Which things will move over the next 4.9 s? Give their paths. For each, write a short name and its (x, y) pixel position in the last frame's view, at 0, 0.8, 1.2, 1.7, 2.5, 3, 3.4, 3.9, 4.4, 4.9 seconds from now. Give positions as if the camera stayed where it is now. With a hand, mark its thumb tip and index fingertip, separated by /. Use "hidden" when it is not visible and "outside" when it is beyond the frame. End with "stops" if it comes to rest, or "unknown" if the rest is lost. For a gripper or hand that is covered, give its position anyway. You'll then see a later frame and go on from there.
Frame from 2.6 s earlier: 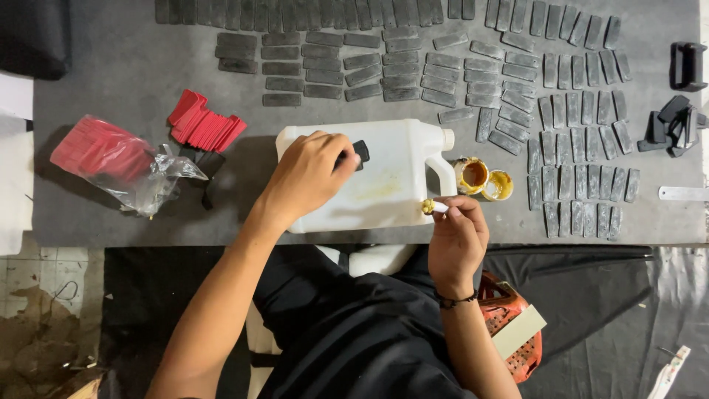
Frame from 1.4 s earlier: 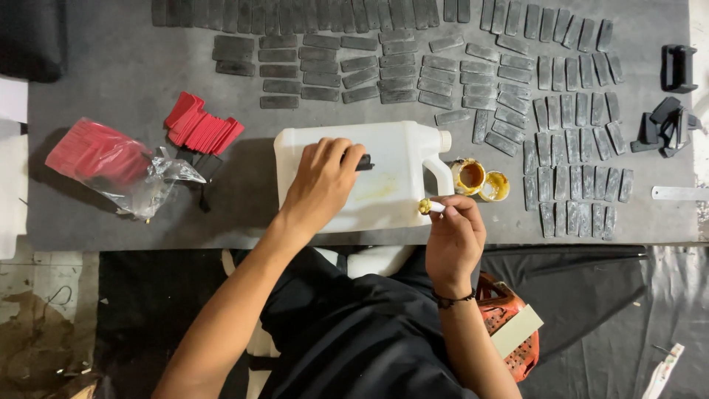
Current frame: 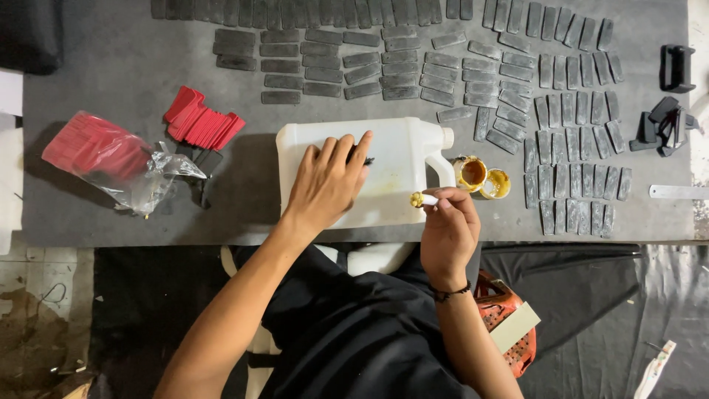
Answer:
white glue brush with yellow tip: (428, 199) (390, 153) (388, 153) (390, 153) (383, 147) (376, 140) (375, 138) (428, 144) (474, 179) (479, 185)
stack of black rectangular strips: (352, 162) (352, 163) (348, 163) (349, 160) (342, 152) (341, 147) stops
left hand: (364, 167)/(371, 135) (364, 169)/(370, 135) (364, 171)/(359, 144) (351, 167)/(363, 144) (346, 157)/(352, 130) (349, 159)/(350, 135) (341, 158)/(352, 125) (346, 149)/(351, 131) (342, 158)/(347, 135) (340, 155)/(342, 133)
right hand: (445, 201)/(439, 197) (401, 153)/(394, 150) (398, 151)/(391, 148) (400, 152)/(392, 149) (394, 148)/(385, 147) (388, 141)/(380, 136) (385, 139)/(377, 132) (439, 146)/(429, 139) (485, 182)/(476, 174) (489, 189)/(481, 180)

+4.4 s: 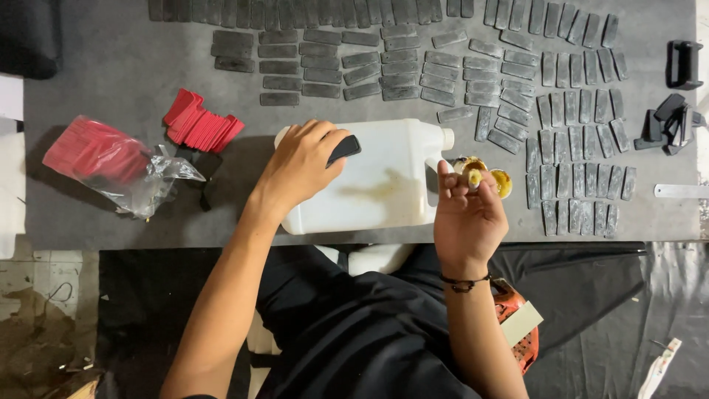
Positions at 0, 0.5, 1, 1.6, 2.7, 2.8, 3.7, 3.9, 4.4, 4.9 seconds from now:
white glue brush with yellow tip: (474, 182) (480, 187) (488, 201) (476, 207) (505, 176) (524, 175) (559, 197) (612, 199) (552, 192) (500, 201)
left hand: (341, 160)/(346, 137) (339, 157)/(341, 135) (377, 187)/(377, 183) (368, 193)/(368, 179) (370, 189)/(368, 180) (370, 188)/(370, 180) (372, 193)/(370, 179) (373, 196)/(370, 182) (366, 195)/(361, 183) (361, 196)/(356, 186)
right hand: (486, 185)/(476, 176) (490, 192)/(482, 182) (498, 204)/(489, 200) (485, 215)/(482, 206) (513, 180)/(509, 177) (537, 178)/(533, 176) (573, 201)/(569, 192) (631, 212)/(628, 193) (569, 205)/(563, 188) (517, 213)/(512, 190)

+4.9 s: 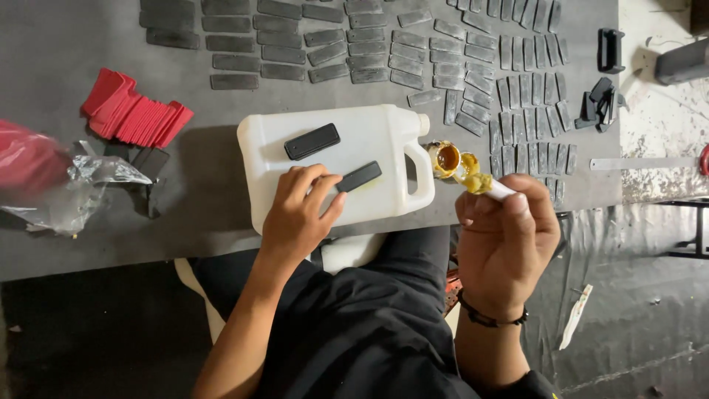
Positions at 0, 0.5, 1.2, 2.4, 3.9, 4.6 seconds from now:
white glue brush with yellow tip: (500, 192) (378, 181) (355, 187) (365, 187) (352, 192) (373, 189)
left hand: (344, 191)/(338, 181) (342, 191)/(337, 183) (319, 194)/(328, 179) (311, 189)/(322, 176) (307, 184)/(319, 172) (308, 184)/(320, 171)
right hand: (518, 203)/(510, 180) (390, 183)/(390, 177) (361, 197)/(354, 195) (372, 194)/(367, 193) (358, 200)/(351, 197) (383, 201)/(373, 198)

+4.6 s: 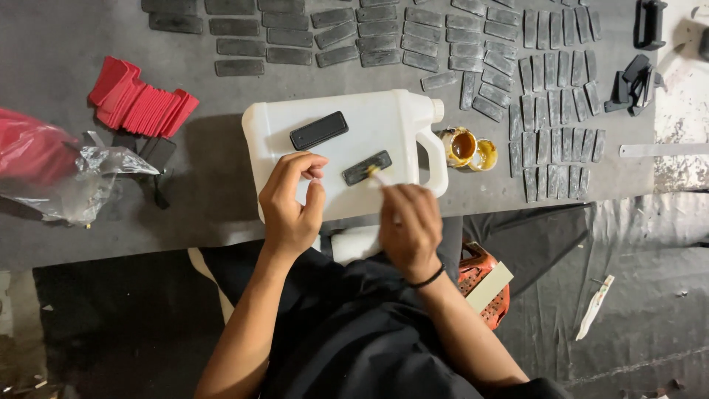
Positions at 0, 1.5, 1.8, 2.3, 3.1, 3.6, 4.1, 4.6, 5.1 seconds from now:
white glue brush with yellow tip: (380, 181) (458, 184) (489, 167) (478, 151) (515, 171) (579, 164) (399, 166) (396, 172) (382, 166)
right hand: (390, 193)/(381, 190) (476, 189)/(467, 182) (499, 174)/(496, 166) (480, 151)/(481, 145) (535, 176)/(528, 170) (596, 180)/(594, 168) (409, 169)/(406, 161) (405, 175)/(398, 172) (391, 173)/(383, 170)

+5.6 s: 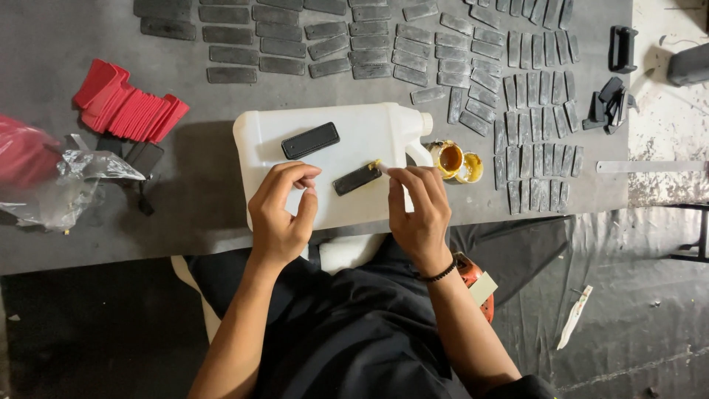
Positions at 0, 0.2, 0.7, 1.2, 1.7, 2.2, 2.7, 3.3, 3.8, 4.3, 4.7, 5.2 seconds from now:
white glue brush with yellow tip: (385, 170) (382, 183) (370, 177) (349, 199) (385, 182) (353, 183) (360, 189) (360, 197) (390, 174) (356, 181) (389, 169) (389, 183)
right hand: (397, 174)/(389, 171) (392, 189)/(386, 186) (378, 183)/(370, 180) (357, 208)/(350, 207) (393, 191)/(386, 189) (363, 193)/(355, 191) (369, 193)/(361, 193) (374, 203)/(364, 202) (400, 181)/(393, 177) (364, 191)/(353, 188) (400, 177)/(393, 174) (399, 193)/(392, 192)

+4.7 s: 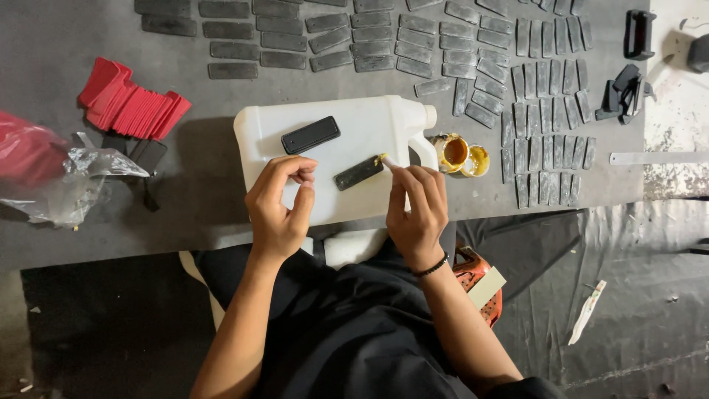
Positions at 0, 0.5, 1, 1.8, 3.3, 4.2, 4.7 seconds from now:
white glue brush with yellow tip: (390, 164) (391, 178) (339, 226) (394, 210) (400, 212) (472, 189) (517, 237)
single black rectangular strip: (359, 172) (359, 172) (359, 172) (359, 172) (364, 175) (401, 167) (496, 176)
left hand: (305, 179)/(315, 165) (306, 180)/(316, 166) (302, 181)/(309, 169) (337, 213)/(336, 185) (345, 197)/(348, 182) (385, 173)/(370, 164) (493, 166)/(499, 159)
right hand: (401, 173)/(394, 169) (401, 188)/(393, 187) (349, 236)/(345, 233) (409, 199)/(400, 203) (417, 200)/(408, 204) (478, 183)/(475, 187) (525, 234)/(522, 234)

